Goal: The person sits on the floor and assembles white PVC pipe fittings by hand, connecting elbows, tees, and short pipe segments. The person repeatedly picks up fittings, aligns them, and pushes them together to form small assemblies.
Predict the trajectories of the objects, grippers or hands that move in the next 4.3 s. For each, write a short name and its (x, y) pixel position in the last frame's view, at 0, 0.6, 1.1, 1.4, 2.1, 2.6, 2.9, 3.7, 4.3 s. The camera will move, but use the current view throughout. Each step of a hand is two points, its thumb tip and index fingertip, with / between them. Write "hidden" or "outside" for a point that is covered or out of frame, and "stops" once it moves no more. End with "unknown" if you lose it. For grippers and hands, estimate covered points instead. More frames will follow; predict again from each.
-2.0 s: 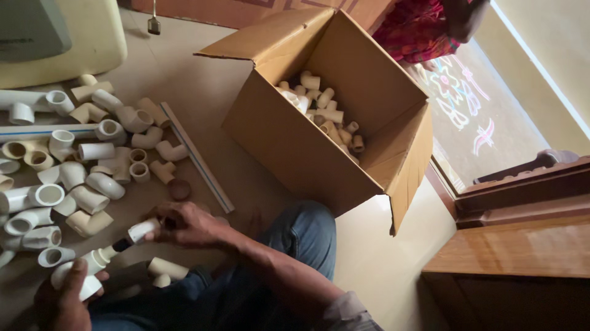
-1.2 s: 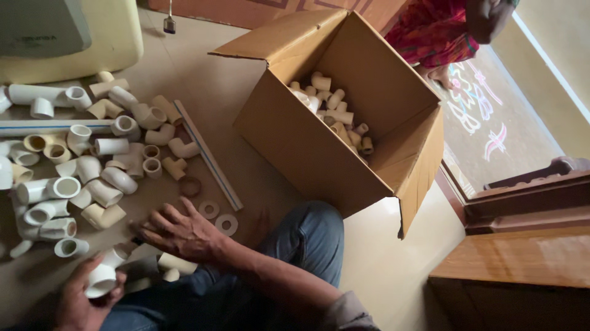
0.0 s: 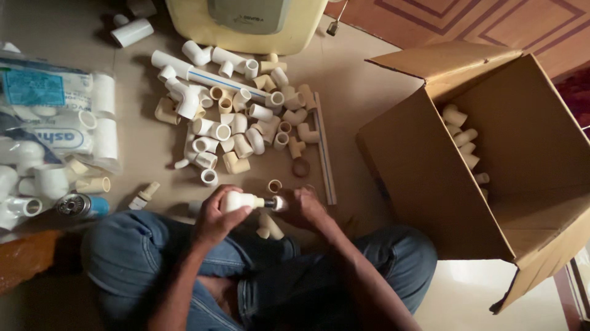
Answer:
white elbow assembly with black threaded connector: (251, 201) (244, 203) (256, 215) (244, 197) (252, 205) (237, 204) (244, 211) (241, 205) (250, 213)
left hand: (247, 209)/(242, 195) (238, 200)/(236, 194) (257, 226)/(248, 198) (243, 199)/(232, 189) (249, 213)/(235, 187) (236, 194)/(232, 189) (244, 210)/(235, 188) (227, 193)/(238, 198) (241, 222)/(241, 205)
right hand: (276, 212)/(279, 202) (270, 208)/(272, 189) (279, 236)/(279, 217) (270, 207)/(271, 187) (270, 227)/(272, 212) (275, 212)/(270, 193) (264, 236)/(263, 222) (281, 205)/(274, 190) (273, 226)/(273, 213)

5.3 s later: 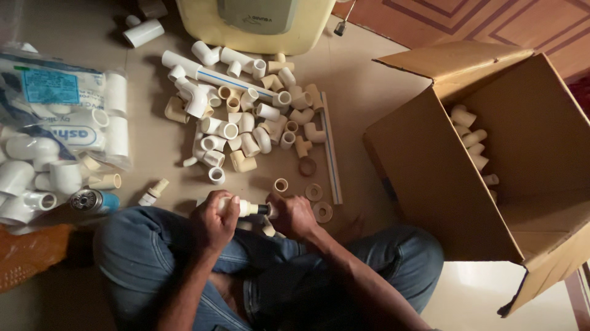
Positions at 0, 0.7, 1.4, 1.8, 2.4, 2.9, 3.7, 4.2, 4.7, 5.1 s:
white elbow assembly with black threaded connector: (245, 209) (250, 222) (249, 183) (262, 185) (267, 194) (267, 195) (423, 133) (502, 157) hidden hidden
left hand: (238, 197)/(230, 196) (240, 214)/(233, 208) (225, 184)/(224, 171) (248, 206)/(243, 181) (259, 231)/(260, 220) (264, 228)/(258, 212) (255, 215)/(251, 206) (252, 214)/(250, 205) (234, 192)/(228, 187) (217, 183)/(205, 167)
right hand: (270, 217)/(270, 203) (262, 245)/(259, 223) (291, 176)/(276, 180) (314, 165)/(288, 178) (271, 200)/(264, 184) (261, 220)/(262, 185) (395, 148)/(423, 138) (466, 158)/(482, 154) (336, 163)/(332, 153) (285, 211)/(289, 206)

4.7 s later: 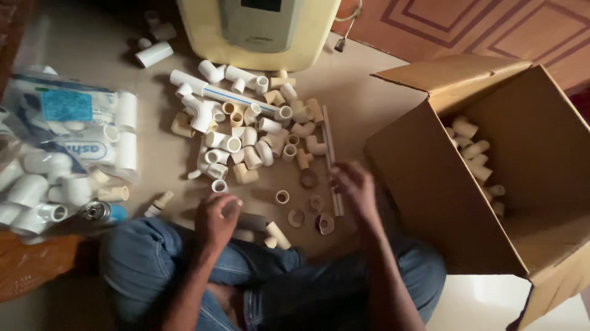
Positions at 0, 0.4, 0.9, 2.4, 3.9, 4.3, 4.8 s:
short white coupler: (219, 187) (214, 191) (229, 187) (230, 206) hidden hidden hidden
cream tee fitting: (277, 236) (277, 236) (268, 233) (275, 232) (267, 196) (266, 195) (267, 202)
white elbow with threaded insert: (217, 171) (217, 171) (217, 171) (213, 181) (243, 204) stops
white plastic tap with long spout: (201, 164) (201, 164) (201, 164) (198, 173) (199, 185) stops
left hand: (238, 203)/(233, 198) (223, 194)/(212, 178) (228, 189)/(219, 177) (220, 180)/(216, 176) (241, 197)/(242, 188) (250, 208)/(243, 186) (257, 215)/(245, 179)
right hand: (337, 175)/(334, 166) (288, 222)/(293, 218) (271, 241)/(269, 221) (285, 239)/(281, 220) (270, 203)/(273, 192) (269, 207)/(270, 185) (268, 214)/(269, 194)

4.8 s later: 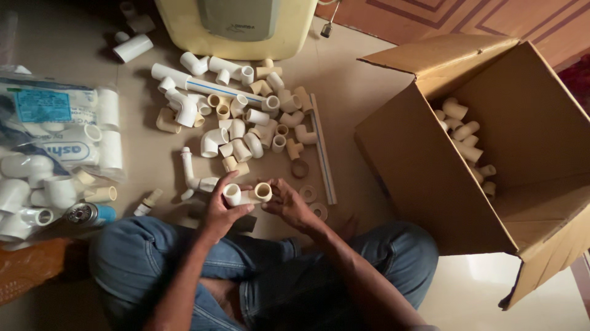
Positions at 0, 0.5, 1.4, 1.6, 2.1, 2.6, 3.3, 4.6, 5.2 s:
cream tee fitting: (261, 193) (263, 190) (263, 190) (260, 188) (258, 187) (260, 190) (232, 174) (252, 197) (252, 197)
white elbow with threaded insert: (235, 195) (237, 197) (237, 197) (234, 194) (233, 191) (233, 195) (211, 187) (240, 196) (240, 197)
left hand: (251, 207)/(238, 172) (252, 207)/(234, 168) (253, 207)/(234, 169) (253, 206)/(231, 168) (250, 202)/(233, 169) (251, 205)/(235, 169) (220, 184)/(210, 169) (253, 202)/(241, 182) (249, 205)/(242, 182)
right hand: (263, 206)/(263, 186) (264, 205)/(266, 188) (264, 205)/(267, 186) (262, 203)/(265, 183) (268, 198)/(264, 183) (267, 200)/(261, 186) (289, 172)/(291, 153) (297, 173)/(297, 167) (295, 173)/(295, 168)

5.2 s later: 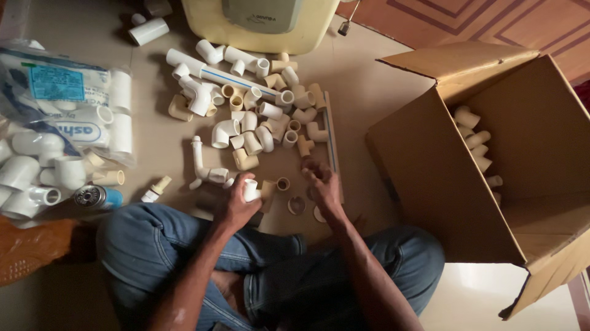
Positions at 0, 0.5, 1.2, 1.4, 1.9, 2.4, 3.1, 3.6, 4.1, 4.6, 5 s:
cream tee fitting: (266, 192) (266, 192) (266, 192) (266, 192) (266, 192) (265, 189) (270, 192) (255, 203) (250, 203) (258, 202) (258, 202)
white elbow with threaded insert: (250, 190) (250, 191) (250, 190) (250, 189) (223, 174) (226, 178) (234, 181) stops
left hand: (259, 199)/(253, 176) (260, 199)/(252, 175) (260, 197)/(251, 174) (259, 196)/(251, 172) (232, 179)/(216, 157) (226, 185)/(220, 157) (241, 186)/(234, 165) (246, 186)/(241, 169) (243, 181)/(234, 167) (239, 187)/(236, 165) (239, 188)/(237, 165)
right hand: (307, 170)/(307, 164) (304, 173)/(305, 167) (304, 174)/(305, 167) (304, 175)/(304, 168) (301, 179)/(301, 168) (269, 217)/(253, 197) (276, 203)/(268, 206) (281, 193)/(280, 191) (263, 221)/(258, 197) (273, 213)/(269, 194) (271, 217)/(266, 194)

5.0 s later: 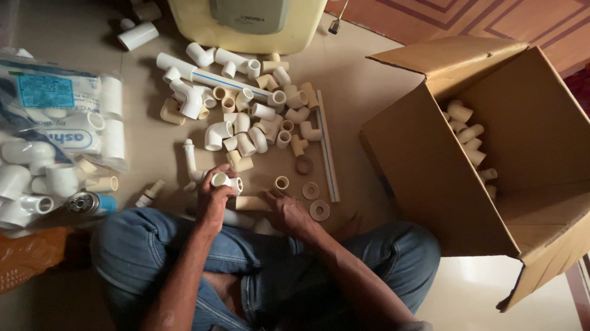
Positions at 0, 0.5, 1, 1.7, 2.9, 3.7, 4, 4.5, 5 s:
white elbow with threaded insert: (226, 182) (185, 168) hidden hidden (234, 211) (227, 208) stops
cream and white threaded adapter: (149, 195) (149, 195) (159, 184) (167, 192) (250, 195) (243, 192) stops
left hand: (232, 189)/(229, 166) (195, 171)/(186, 159) (156, 182)/(158, 173) (166, 197)/(165, 187) (242, 198)/(240, 188) (235, 194)/(230, 187) stops
right hand: (264, 217)/(259, 195) (263, 217)/(257, 193) (263, 214)/(259, 191) (265, 215)/(262, 198) (257, 205)/(253, 195) (265, 192)/(256, 190) (264, 200)/(257, 193) (261, 193)/(247, 200) (255, 205)/(254, 196)

